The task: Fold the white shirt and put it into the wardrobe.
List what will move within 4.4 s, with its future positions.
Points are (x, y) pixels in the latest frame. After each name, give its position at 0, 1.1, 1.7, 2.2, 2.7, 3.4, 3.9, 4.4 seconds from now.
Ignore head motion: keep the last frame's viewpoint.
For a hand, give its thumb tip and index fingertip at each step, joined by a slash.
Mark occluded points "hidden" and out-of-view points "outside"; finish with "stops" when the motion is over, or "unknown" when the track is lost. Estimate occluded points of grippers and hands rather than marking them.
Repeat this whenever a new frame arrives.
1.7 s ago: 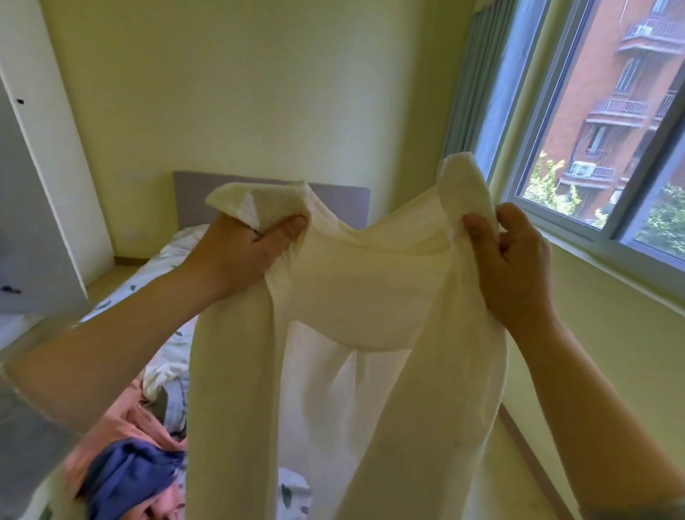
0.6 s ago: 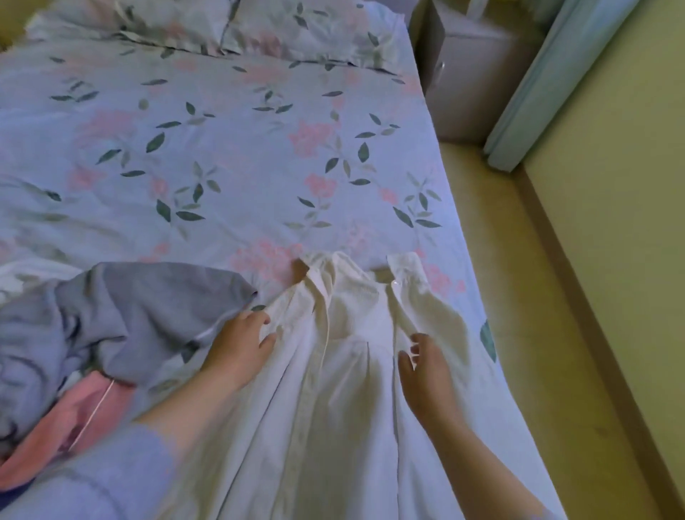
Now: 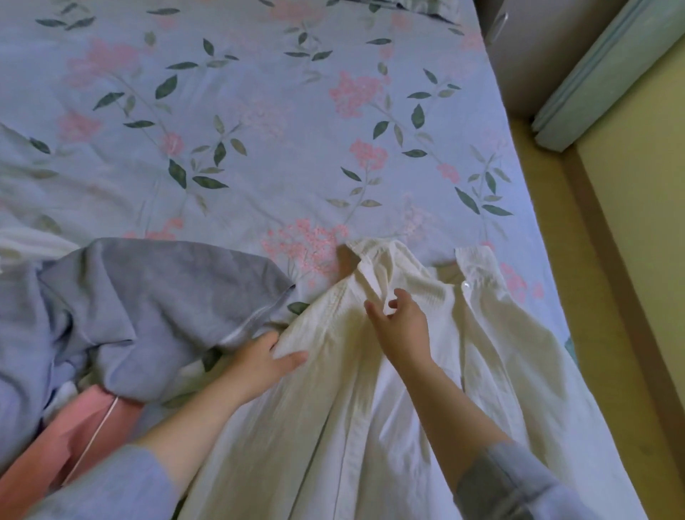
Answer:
white button-up shirt: (401, 418) (362, 405) (366, 402) (387, 412) (406, 442) (415, 455) (400, 499) (386, 487)
left hand: (307, 354)/(289, 349) (222, 248)/(218, 258) (236, 304)/(216, 276) (246, 429)/(241, 424) outside/(225, 502) outside outside outside
right hand: (368, 300)/(392, 294) (337, 253)/(332, 252) (326, 280)/(331, 289) (325, 379)/(326, 404) outside/(325, 518) outside outside outside

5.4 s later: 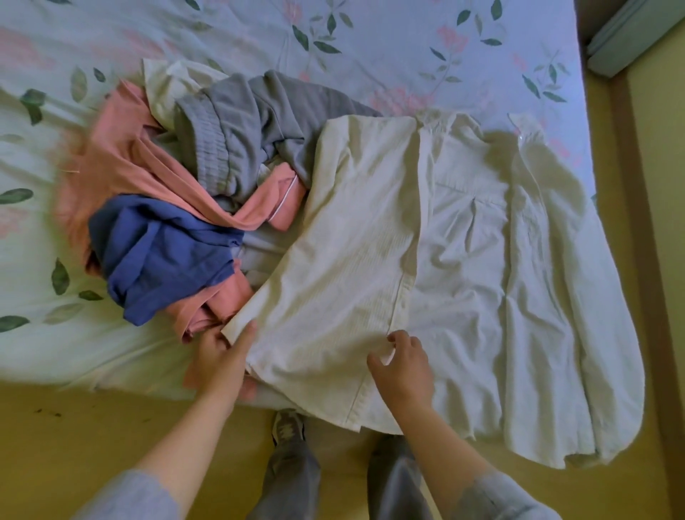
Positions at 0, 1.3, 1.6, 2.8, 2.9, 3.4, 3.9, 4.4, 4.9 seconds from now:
white button-up shirt: (449, 284) (445, 260) (453, 256) (434, 255) (432, 258) (443, 263) (445, 264) (452, 264) (454, 275)
left hand: (255, 322)/(242, 326) (295, 284)/(273, 277) (293, 267)/(289, 277) (308, 341)/(290, 323) (318, 352)/(300, 329) (308, 358)/(299, 361) (343, 386)/(322, 331) (336, 371)/(325, 349) (268, 386)/(281, 373)
right hand: (373, 349)/(389, 333) (366, 263)/(364, 271) (366, 276)/(371, 278) (334, 339)/(336, 342) (353, 338)/(350, 351) (464, 327)/(453, 341) (410, 341)/(432, 310) (438, 327)/(438, 312) (487, 329)/(475, 320)

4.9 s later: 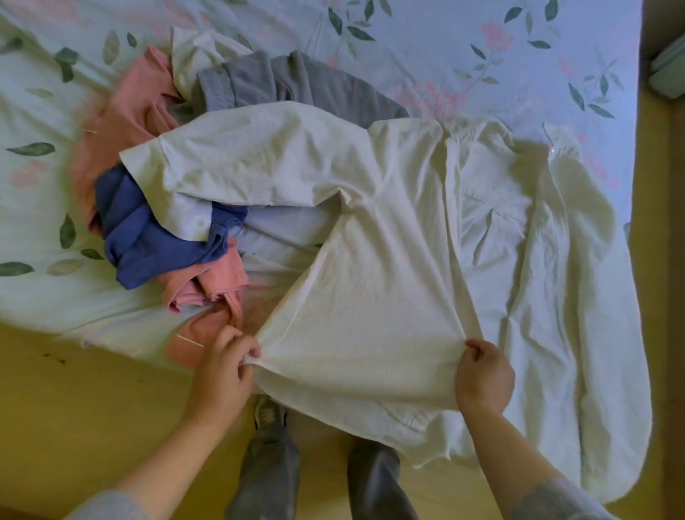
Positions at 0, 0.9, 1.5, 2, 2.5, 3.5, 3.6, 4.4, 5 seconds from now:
white button-up shirt: (455, 289) (456, 288) (457, 291) (449, 292) (411, 254) (429, 268) (432, 272) (438, 269) (447, 245)
left hand: (242, 369)/(256, 358) (240, 355)/(242, 359) (241, 350)/(238, 352) (260, 325)/(244, 329) (235, 296)/(222, 313) (301, 345)/(291, 334) (312, 333)/(304, 323) (402, 259)/(385, 237) (415, 276)/(395, 202)
right hand: (480, 352)/(470, 340) (435, 391)/(434, 409) (419, 321)/(435, 324) (361, 215)/(382, 205) (347, 173)/(350, 161) (394, 269)/(394, 288) (402, 248)/(412, 256) (459, 180)/(463, 193) (474, 149)/(478, 154)

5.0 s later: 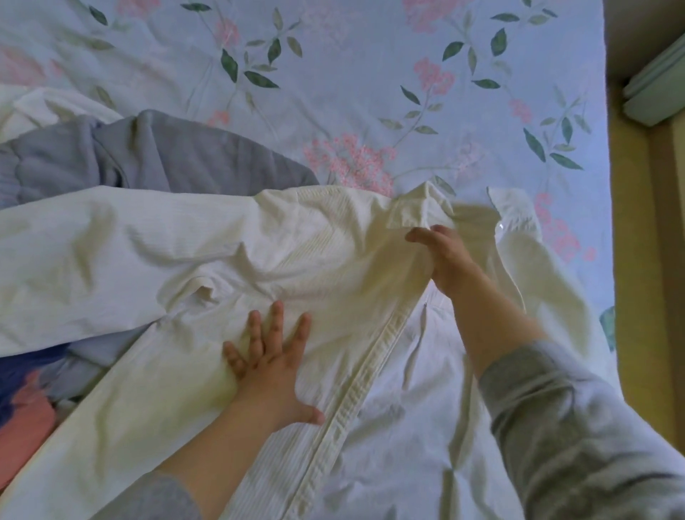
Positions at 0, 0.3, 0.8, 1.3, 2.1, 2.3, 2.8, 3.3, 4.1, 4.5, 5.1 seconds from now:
white button-up shirt: (369, 370) (375, 369) (367, 371) (347, 405) (396, 454) (415, 474) (383, 430) (345, 421) (370, 436) (405, 449) (361, 476)
left hand: (327, 415)/(299, 311) (331, 415)/(306, 308) (323, 364)/(304, 306) (398, 494)/(393, 475) outside outside outside/(363, 512) outside outside outside outside
right hand: (403, 234)/(414, 236) (440, 240)/(434, 253) (439, 241)/(450, 236) outside outside outside outside outside outside outside outside

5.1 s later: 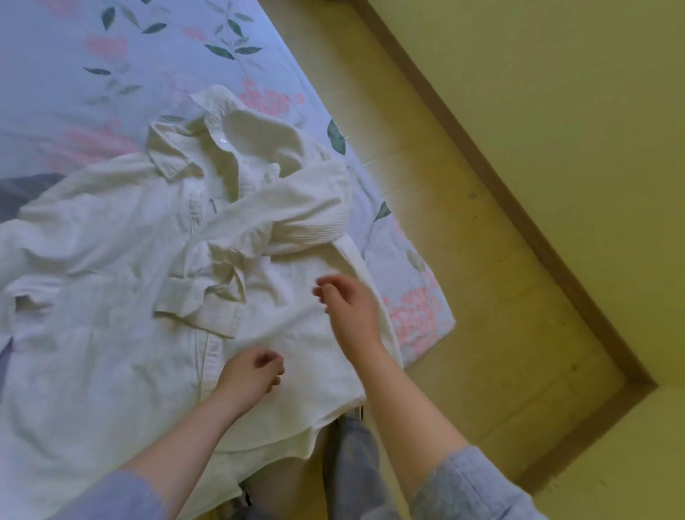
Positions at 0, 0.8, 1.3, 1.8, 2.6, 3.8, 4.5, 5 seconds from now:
white button-up shirt: (198, 311) (210, 295) (223, 273) (236, 261) (260, 254) (257, 278) (259, 276) (236, 270)
left hand: (278, 360)/(282, 365) (341, 274)/(344, 249) (358, 252)/(363, 247) (366, 261)/(371, 258) (391, 257)/(391, 259) (363, 203)/(339, 185) (335, 198)/(325, 177) (325, 210)/(317, 213)
right hand: (329, 288)/(317, 281) (373, 337)/(382, 344) (381, 344)/(391, 353) (408, 350)/(414, 358) (419, 352)/(423, 358) (394, 261)/(395, 270) (397, 244)/(397, 248) (363, 218)/(370, 225)

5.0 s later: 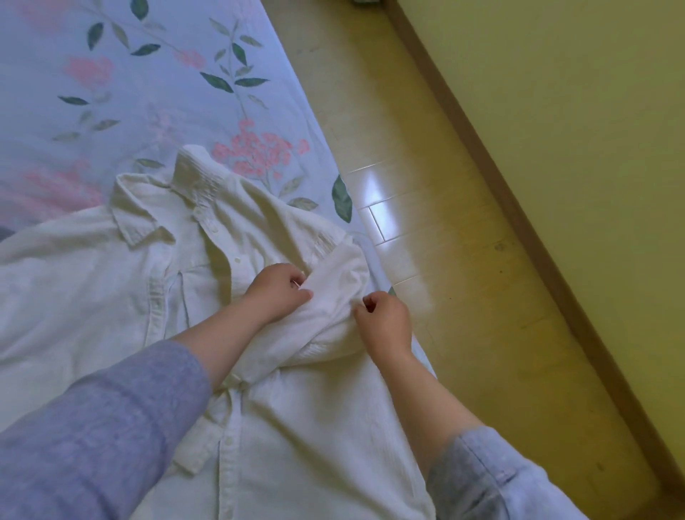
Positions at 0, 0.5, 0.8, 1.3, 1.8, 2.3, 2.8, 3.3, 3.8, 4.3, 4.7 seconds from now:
white button-up shirt: (193, 370) (199, 361) (203, 346) (189, 365) (186, 373) (174, 375) (168, 386) (164, 451) (147, 440) (189, 352) (224, 314)
left hand: (311, 289)/(301, 293) (327, 274)/(319, 285) (291, 250)/(300, 259) (262, 292)/(247, 310) (227, 354)/(231, 351) (240, 387)/(233, 385) (236, 439)/(229, 434) (225, 494)/(201, 519) (275, 374)/(257, 366) (350, 273)/(323, 251) (392, 294)/(344, 235)
right hand: (358, 305)/(365, 317) (388, 272)/(385, 283) (374, 255)/(381, 252) (364, 279)/(371, 287) (231, 240)/(250, 233) (210, 230)/(215, 243) (200, 271)/(200, 257) (240, 331)/(232, 303) (355, 292)/(367, 295) (470, 221)/(461, 212) (522, 210)/(490, 217)

